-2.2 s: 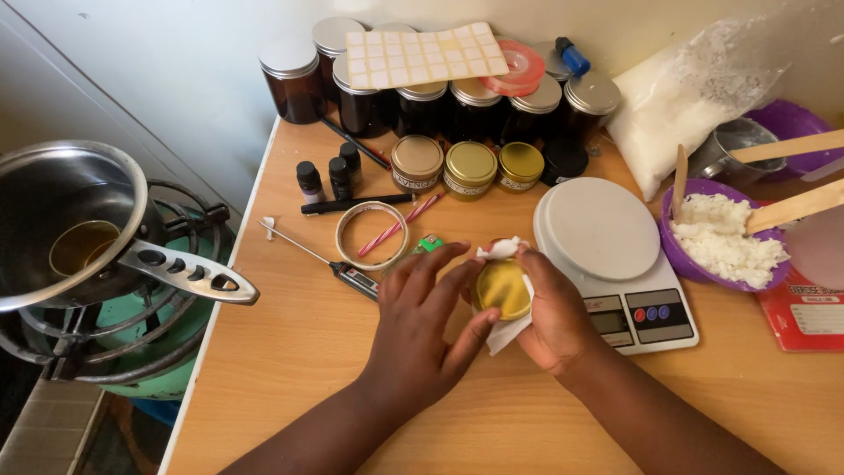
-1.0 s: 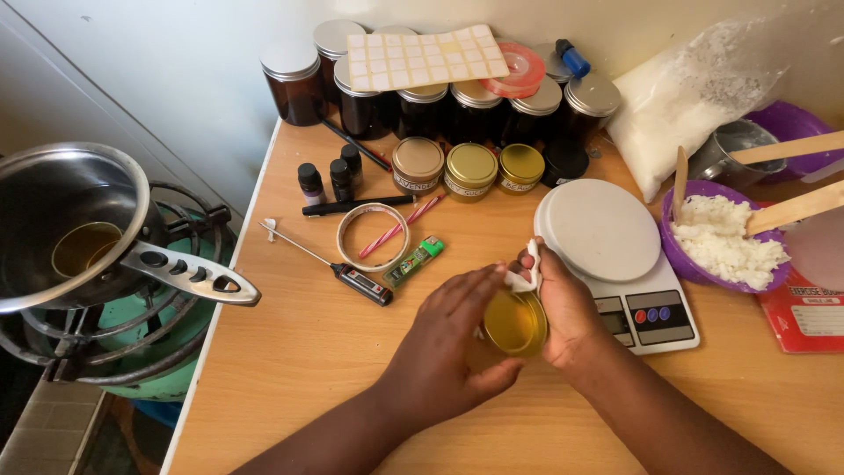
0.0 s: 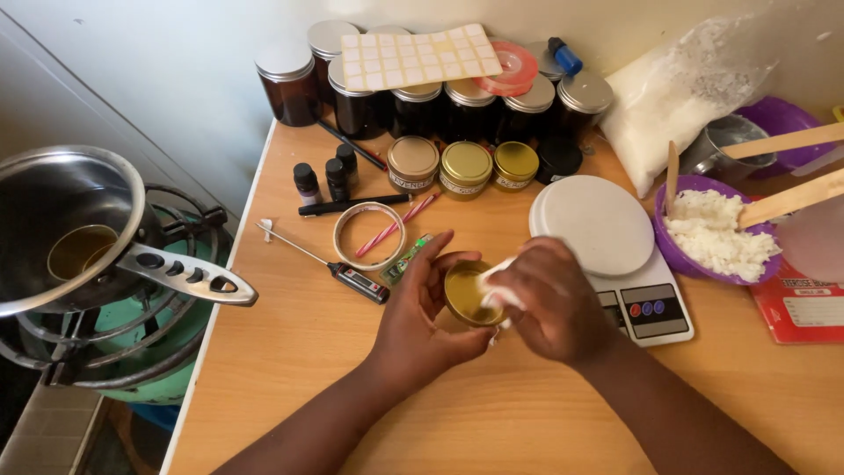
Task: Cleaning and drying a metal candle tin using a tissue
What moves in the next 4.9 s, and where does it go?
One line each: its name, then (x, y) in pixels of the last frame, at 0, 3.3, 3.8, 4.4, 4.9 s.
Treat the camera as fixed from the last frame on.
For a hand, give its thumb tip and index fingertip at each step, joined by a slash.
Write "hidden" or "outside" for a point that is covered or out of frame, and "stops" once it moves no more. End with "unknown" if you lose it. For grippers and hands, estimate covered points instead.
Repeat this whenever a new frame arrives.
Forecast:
gold tin lid: (472, 293) (459, 266) (457, 266) (459, 275) (461, 278)
large white tissue: (498, 285) (595, 231) stops
left hand: (493, 334)/(445, 236) (468, 303)/(440, 229) (468, 302)/(438, 230) (470, 310)/(445, 233) (472, 310)/(441, 233)

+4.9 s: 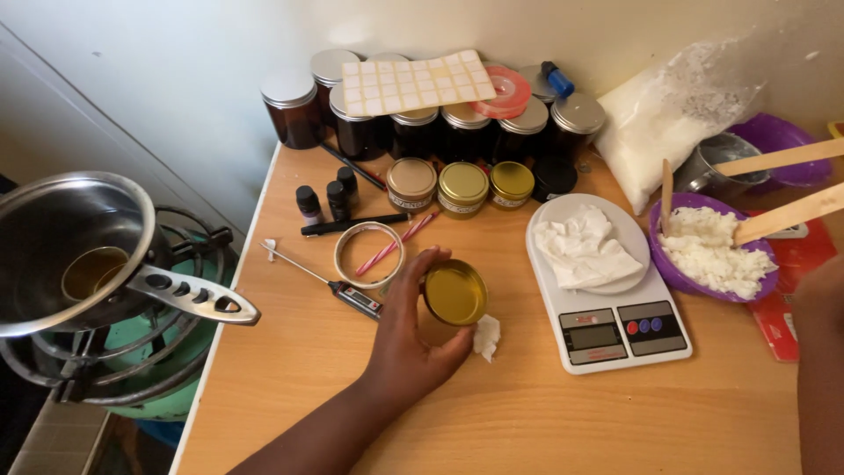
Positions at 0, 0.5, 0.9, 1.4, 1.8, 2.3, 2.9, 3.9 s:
gold tin lid: (455, 293) (472, 283) (489, 252) (482, 248) stops
small white tissue wad: hidden (519, 278) (492, 261) (460, 240) (410, 297) (406, 313) (402, 321) (401, 323)
left hand: (467, 323)/(436, 249) (487, 322)/(452, 240) (350, 380)/(356, 339) (161, 383)/(142, 378) (167, 354)/(159, 381) (167, 350)/(164, 373) (168, 342)/(159, 376) (193, 371)/(165, 387)
right hand: (797, 226)/(799, 218) (493, 275)/(498, 296) (514, 252)/(531, 261) (440, 239)/(452, 245) (384, 292)/(401, 309) (383, 309)/(407, 325) (377, 317)/(400, 330) (376, 319)/(403, 334)

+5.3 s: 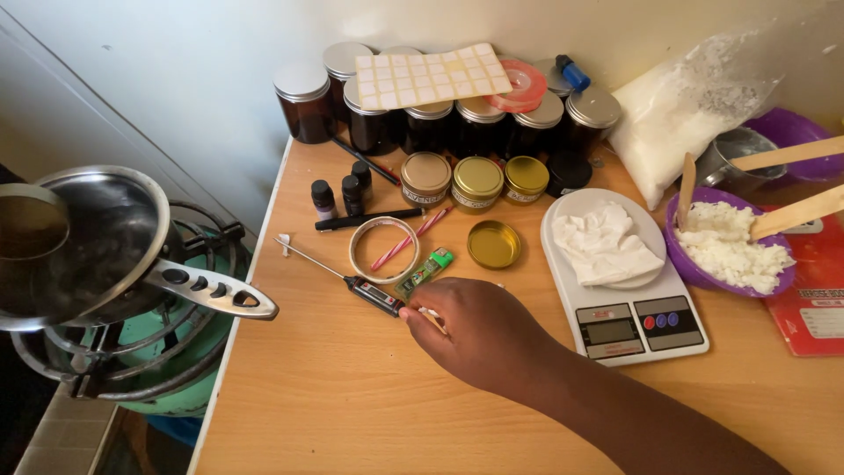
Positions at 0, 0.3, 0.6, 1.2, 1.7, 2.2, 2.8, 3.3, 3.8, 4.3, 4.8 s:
gold metal candle tin: hidden hidden hidden (302, 212) (460, 314) (457, 311) (464, 321) (488, 334) (456, 307) (456, 302) (449, 292)
small crumpled tissue piece: (503, 335) (503, 335) (503, 335) (503, 335) (503, 335) (508, 282) (486, 308) (468, 292) (475, 289) (482, 287) (490, 284)
small white tissue wad: (431, 317) (432, 314) (433, 313) (493, 292) (516, 280) (521, 278) (531, 274) stops
right hand: (407, 313)/(437, 329) (407, 311)/(435, 328) (415, 315)/(420, 314) (486, 297)/(481, 283) (523, 300)/(517, 278) (512, 301)/(518, 291) (507, 353)/(487, 311) (533, 273)/(476, 288) (536, 256)/(476, 287) (529, 270)/(469, 269) (515, 299)/(493, 268)

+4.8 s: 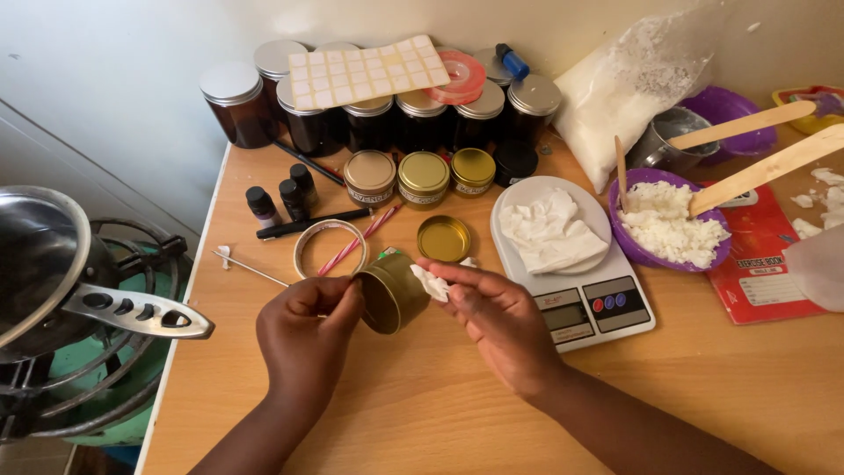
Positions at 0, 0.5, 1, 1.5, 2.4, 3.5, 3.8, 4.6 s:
gold metal candle tin: (390, 293) (428, 321) (405, 314) (431, 344) (396, 296) (431, 335) (431, 335) (415, 326)
small crumpled tissue piece: (430, 281) (433, 277) (420, 316) (430, 317) (442, 313) (457, 284) (456, 289) (421, 335)
left hand: (356, 288)/(358, 298) (394, 308)/(390, 322) (384, 312)/(385, 321) (406, 326)/(403, 328) (364, 295)/(367, 299) (454, 283)/(446, 272) (438, 287)/(449, 268) (442, 355)/(427, 297)
right hand: (456, 295)/(435, 264) (475, 268)/(426, 273) (443, 341)/(427, 331) (454, 336)/(425, 316) (449, 295)/(433, 303) (466, 275)/(455, 263) (462, 281)/(455, 268) (437, 338)/(432, 334)

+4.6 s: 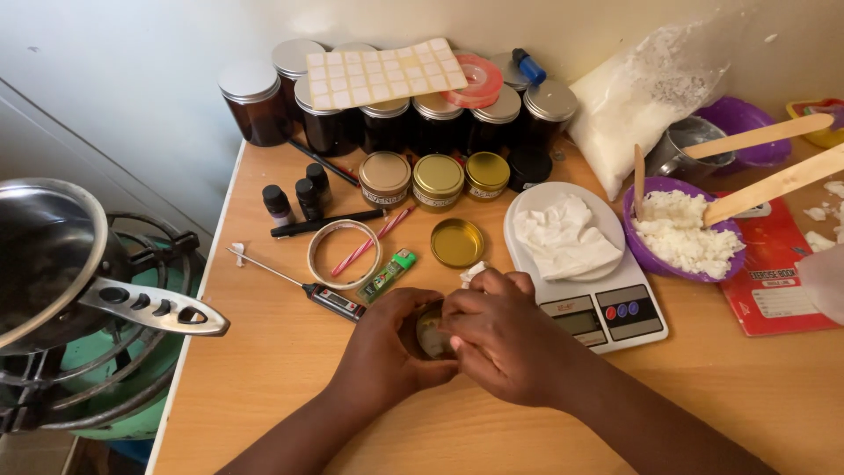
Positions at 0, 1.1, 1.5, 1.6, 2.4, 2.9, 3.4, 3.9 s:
small crumpled tissue piece: (437, 340) (448, 316) (455, 344) (454, 343) (451, 326) (449, 316) (456, 344) (452, 347)
right hand: (453, 344)/(447, 340) (449, 337)/(465, 337) (461, 319)/(468, 346) (460, 321)/(473, 347) (446, 345)/(461, 365) (434, 341)/(456, 332) (454, 324)/(470, 347) (448, 334)/(478, 356)

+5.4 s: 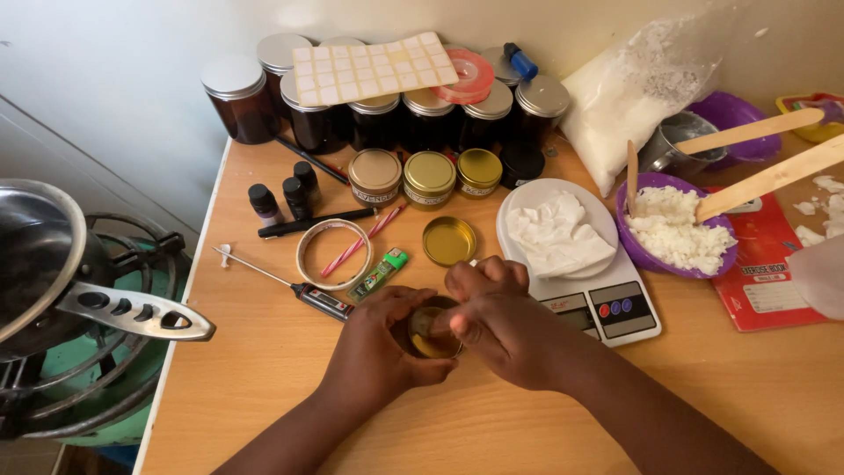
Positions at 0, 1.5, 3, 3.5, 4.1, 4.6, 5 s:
small crumpled tissue piece: hidden (455, 343) (439, 321) hidden hidden hidden (502, 252)
right hand: (448, 327)/(445, 349) (443, 324)/(472, 350) (437, 338)/(456, 338) (449, 333)/(438, 363) (437, 359)/(466, 351) (426, 360)/(462, 363) (514, 247)/(512, 249)

